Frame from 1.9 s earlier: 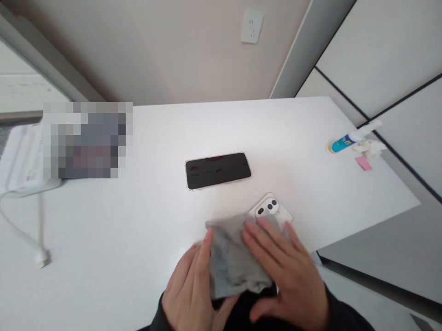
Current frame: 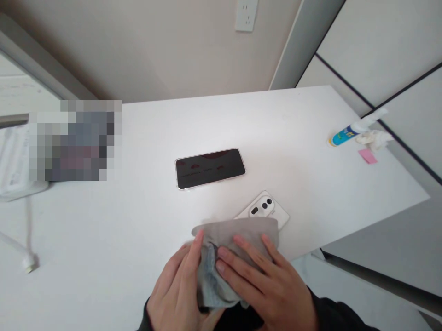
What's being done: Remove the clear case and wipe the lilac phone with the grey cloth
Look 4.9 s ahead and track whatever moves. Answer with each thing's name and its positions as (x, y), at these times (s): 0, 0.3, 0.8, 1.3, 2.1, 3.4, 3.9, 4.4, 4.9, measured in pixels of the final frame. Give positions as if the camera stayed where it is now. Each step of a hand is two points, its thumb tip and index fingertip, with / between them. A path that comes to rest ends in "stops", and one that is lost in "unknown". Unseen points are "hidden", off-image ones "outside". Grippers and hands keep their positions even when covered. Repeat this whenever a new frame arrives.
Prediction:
grey cloth: (233, 257) (241, 249) (237, 271) (268, 211) (271, 207) (243, 219) (257, 205) (293, 167) (293, 167)
white OPPO phone with black screen: (256, 222) (256, 224) (252, 230) (243, 244) (244, 244) (235, 246) (200, 254) (158, 246) (151, 260)
lilac phone: (210, 168) (210, 168) (210, 168) (210, 168) (210, 168) (210, 168) (210, 168) (210, 168) (224, 190)
clear phone case: (210, 168) (210, 168) (210, 168) (210, 168) (210, 168) (210, 168) (210, 168) (210, 168) (224, 190)
left hand: (231, 280)/(198, 236) (226, 274)/(199, 236) (224, 277)/(202, 236) (228, 271)/(200, 235) (231, 271)/(201, 235) (236, 268)/(210, 233) (186, 296)/(158, 262) (172, 279)/(96, 273) unknown
right hand: outside/(224, 258) (240, 317)/(232, 245) (244, 322)/(234, 262) (249, 284)/(254, 210) (254, 284)/(260, 208) (240, 268)/(240, 215) (270, 226)/(267, 193) (257, 190)/(245, 161) (239, 202)/(214, 175)

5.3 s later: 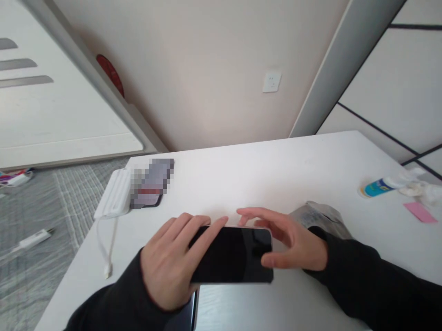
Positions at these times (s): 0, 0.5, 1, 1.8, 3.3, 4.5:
lilac phone: (228, 255) (225, 244) (222, 247) (224, 250) (228, 239) (219, 233)
clear phone case: (228, 255) (225, 244) (222, 247) (224, 250) (227, 239) (218, 232)
left hand: (202, 248)/(225, 218) (209, 239)/(220, 212) (217, 268)/(219, 215) (218, 265)/(219, 213) (220, 245)/(214, 202) (219, 247)/(214, 210)
right hand: (261, 268)/(237, 219) (262, 236)/(240, 220) (261, 238)/(240, 225) (262, 238)/(242, 223) (255, 242)/(249, 234) (247, 242)/(237, 221)

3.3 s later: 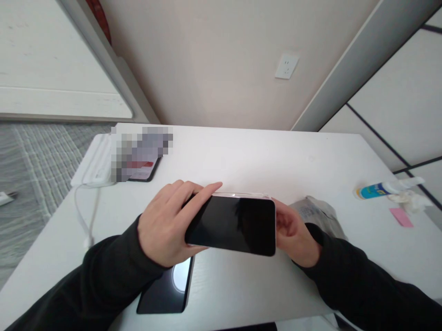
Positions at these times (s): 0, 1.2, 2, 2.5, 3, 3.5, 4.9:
grey cloth: (319, 217) (319, 217) (319, 217) (319, 217) (319, 217) (314, 222) (265, 276)
lilac phone: (230, 223) (222, 216) (218, 211) (191, 183) (187, 230) (271, 277) (265, 244)
clear phone case: (230, 223) (227, 219) (223, 229) (221, 203) (237, 158) stops
left hand: (220, 228)/(218, 183) (218, 231)/(218, 192) (210, 228)/(218, 188) (184, 200)/(194, 174) (195, 240)/(189, 220) (264, 273)/(263, 244) (254, 299)/(239, 263)
right hand: (262, 228)/(252, 220) (251, 228)/(241, 206) (252, 226)/(238, 202) (254, 211)/(246, 192) (289, 184)/(278, 164) (316, 240)/(314, 227) outside/(245, 275)

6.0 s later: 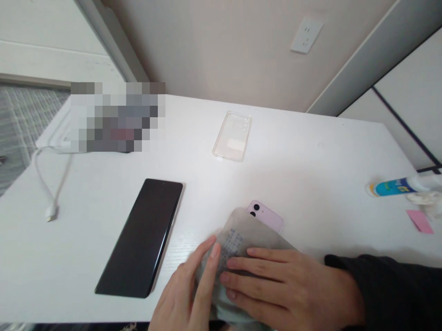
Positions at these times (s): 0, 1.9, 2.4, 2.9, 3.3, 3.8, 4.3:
grey cloth: (245, 262) (247, 258) (244, 252) (264, 228) (266, 212) (253, 277) (252, 227)
lilac phone: (256, 230) hidden hidden (242, 262) (247, 259) (259, 226) (241, 272)
right hand: outside/(224, 295) (257, 330)/(222, 307) (251, 315)/(224, 274) (251, 313)/(246, 222) outside/(242, 224) outside/(228, 275) (260, 315)/(233, 239)

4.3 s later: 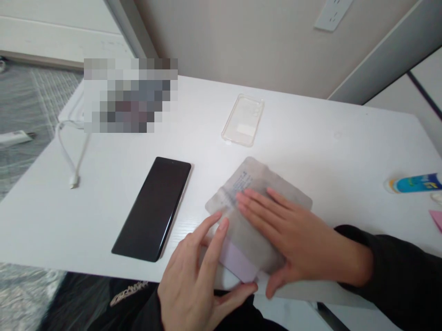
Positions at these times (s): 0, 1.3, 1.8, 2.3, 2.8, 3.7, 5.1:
grey cloth: (257, 211) (260, 208) (261, 205) (261, 205) (261, 206) (261, 204) (259, 221)
left hand: (249, 272)/(223, 221) (255, 276)/(229, 229) (253, 278)/(228, 268) (252, 278)/(221, 283) (251, 280)/(222, 283) (251, 274)/(227, 231) (233, 262)/(228, 226)
right hand: (258, 292)/(237, 220) (264, 271)/(242, 200) (263, 262)/(243, 200) (263, 260)/(243, 199) (264, 259)/(244, 197) (262, 300)/(239, 218) (257, 289)/(237, 224)

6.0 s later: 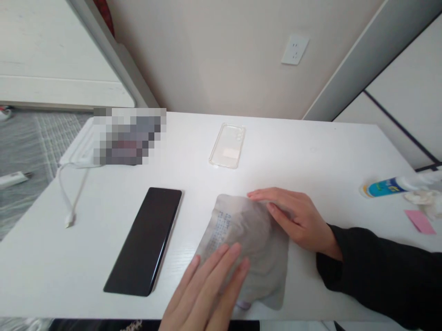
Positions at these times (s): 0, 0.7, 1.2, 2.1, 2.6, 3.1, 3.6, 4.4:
grey cloth: (243, 252) (246, 262) (243, 262) (248, 265) (228, 274) (217, 263) (243, 245) (242, 283)
lilac phone: hidden (261, 214) (264, 220) (263, 220) (260, 225) (263, 224) (279, 209) (265, 231)
left hand: (254, 324)/(249, 266) outside/(269, 253) outside/(264, 259) outside/(271, 255) outside/(245, 262) (251, 323)/(235, 243) (260, 265)/(262, 226) (214, 328)/(255, 288)
right hand: (270, 209)/(252, 201) (272, 203)/(254, 194) (272, 243)/(243, 204) (271, 237)/(243, 203) (272, 241)/(243, 200) (277, 252)/(243, 205) (276, 240)/(248, 182) (273, 246)/(258, 224)

